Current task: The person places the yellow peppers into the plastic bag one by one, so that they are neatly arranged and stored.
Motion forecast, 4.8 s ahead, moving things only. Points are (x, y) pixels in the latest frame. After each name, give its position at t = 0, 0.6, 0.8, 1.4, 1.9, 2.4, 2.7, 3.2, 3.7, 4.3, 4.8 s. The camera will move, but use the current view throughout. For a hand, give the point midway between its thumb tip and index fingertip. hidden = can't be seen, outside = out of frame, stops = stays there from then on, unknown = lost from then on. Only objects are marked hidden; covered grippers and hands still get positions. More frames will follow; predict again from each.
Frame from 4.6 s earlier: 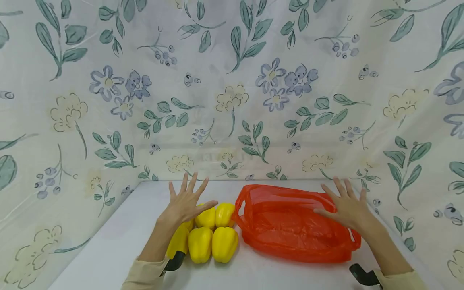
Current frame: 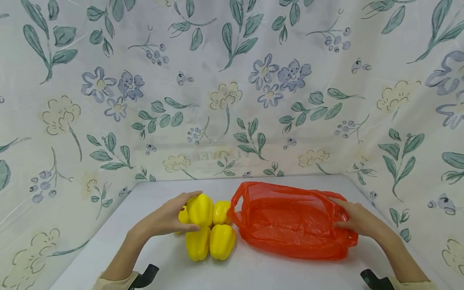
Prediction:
yellow bell pepper: (200, 211) (231, 198) (241, 195) (268, 194) (283, 202) (295, 210) (302, 211) (306, 209) (310, 207) stops
left hand: (196, 210) (227, 197) (237, 195) (265, 194) (280, 202) (294, 211) (300, 211) (303, 209) (310, 209) stops

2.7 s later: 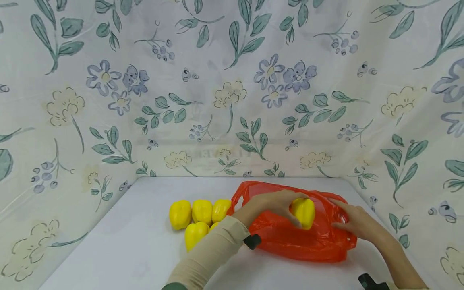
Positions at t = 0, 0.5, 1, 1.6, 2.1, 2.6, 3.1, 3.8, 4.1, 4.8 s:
left hand: (301, 213) (304, 211) (310, 210) (310, 211) (309, 210) (290, 211) (243, 208) (199, 228) (198, 233) (195, 239)

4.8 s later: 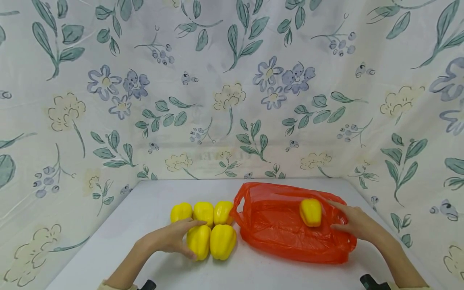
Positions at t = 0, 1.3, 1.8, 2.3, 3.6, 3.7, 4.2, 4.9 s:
yellow bell pepper: (199, 242) (198, 219) (218, 207) (239, 200) (278, 207) (278, 208) (285, 209) (288, 209)
left hand: (197, 241) (195, 219) (215, 208) (236, 201) (275, 207) (275, 208) (283, 208) (286, 208)

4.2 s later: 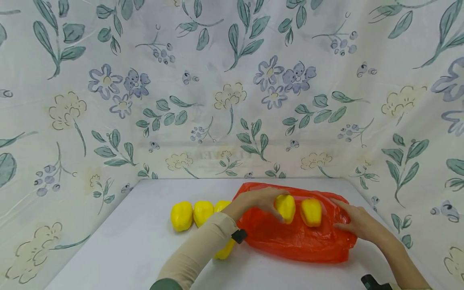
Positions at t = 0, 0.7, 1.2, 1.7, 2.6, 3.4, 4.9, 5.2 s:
yellow bell pepper: (225, 249) (225, 249) (225, 249) (225, 249) (225, 249) (225, 249) (217, 236) (213, 231)
left hand: (283, 208) (286, 208) (286, 208) (285, 206) (240, 208) (214, 233) (214, 238) (211, 232)

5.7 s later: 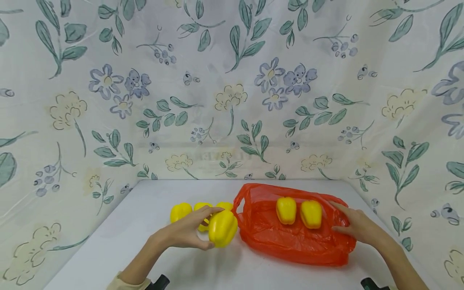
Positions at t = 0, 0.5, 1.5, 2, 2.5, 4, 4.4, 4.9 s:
yellow bell pepper: (223, 228) (243, 227) (270, 205) (269, 204) (268, 204) stops
left hand: (215, 229) (234, 224) (262, 205) (263, 204) (262, 204) (261, 206) (260, 206) (244, 209)

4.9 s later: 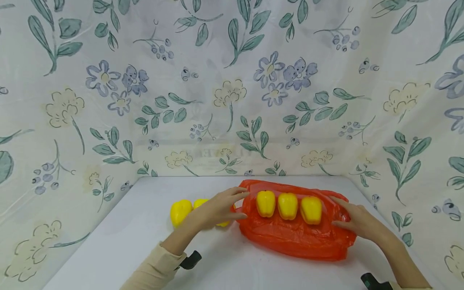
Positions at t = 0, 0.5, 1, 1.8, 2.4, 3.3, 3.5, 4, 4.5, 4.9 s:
yellow bell pepper: (181, 213) (181, 213) (181, 213) (181, 213) (180, 214) (178, 207) (176, 204) (181, 196) (208, 198) (232, 199)
left hand: (243, 206) (199, 208) (186, 211) (180, 212) (179, 213) (175, 207) (173, 204) (178, 197) (205, 199) (228, 201)

